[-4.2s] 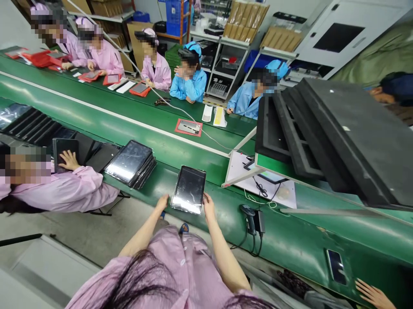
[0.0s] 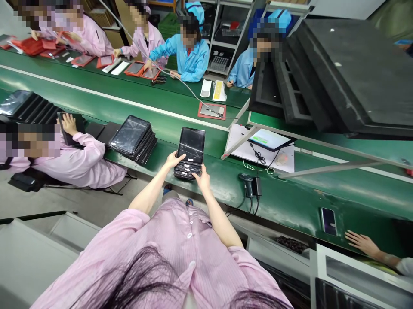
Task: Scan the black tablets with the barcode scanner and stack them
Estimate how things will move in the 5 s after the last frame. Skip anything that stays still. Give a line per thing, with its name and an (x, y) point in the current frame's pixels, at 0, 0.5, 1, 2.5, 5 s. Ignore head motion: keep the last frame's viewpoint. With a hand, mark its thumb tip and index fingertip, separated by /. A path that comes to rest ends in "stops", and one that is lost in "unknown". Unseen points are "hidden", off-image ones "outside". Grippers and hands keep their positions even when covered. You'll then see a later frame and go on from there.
black barcode scanner: (247, 183) (247, 183) (247, 183) hidden (191, 172)
left hand: (185, 155)/(182, 152) (182, 175)/(179, 160) (179, 173)/(178, 165) (182, 152)/(180, 151) unknown

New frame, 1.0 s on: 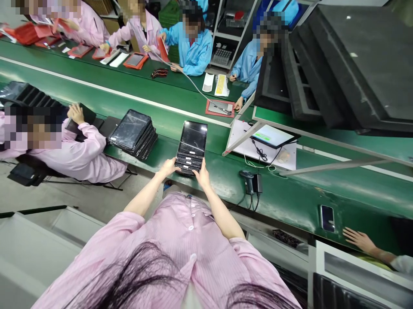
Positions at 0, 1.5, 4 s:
black barcode scanner: (247, 180) hidden (192, 169)
left hand: (180, 170)/(178, 161) (183, 147)/(181, 146) unknown

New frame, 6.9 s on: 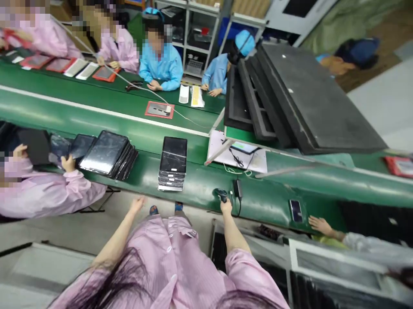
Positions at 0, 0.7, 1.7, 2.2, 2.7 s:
black barcode scanner: (242, 211) (224, 196) stops

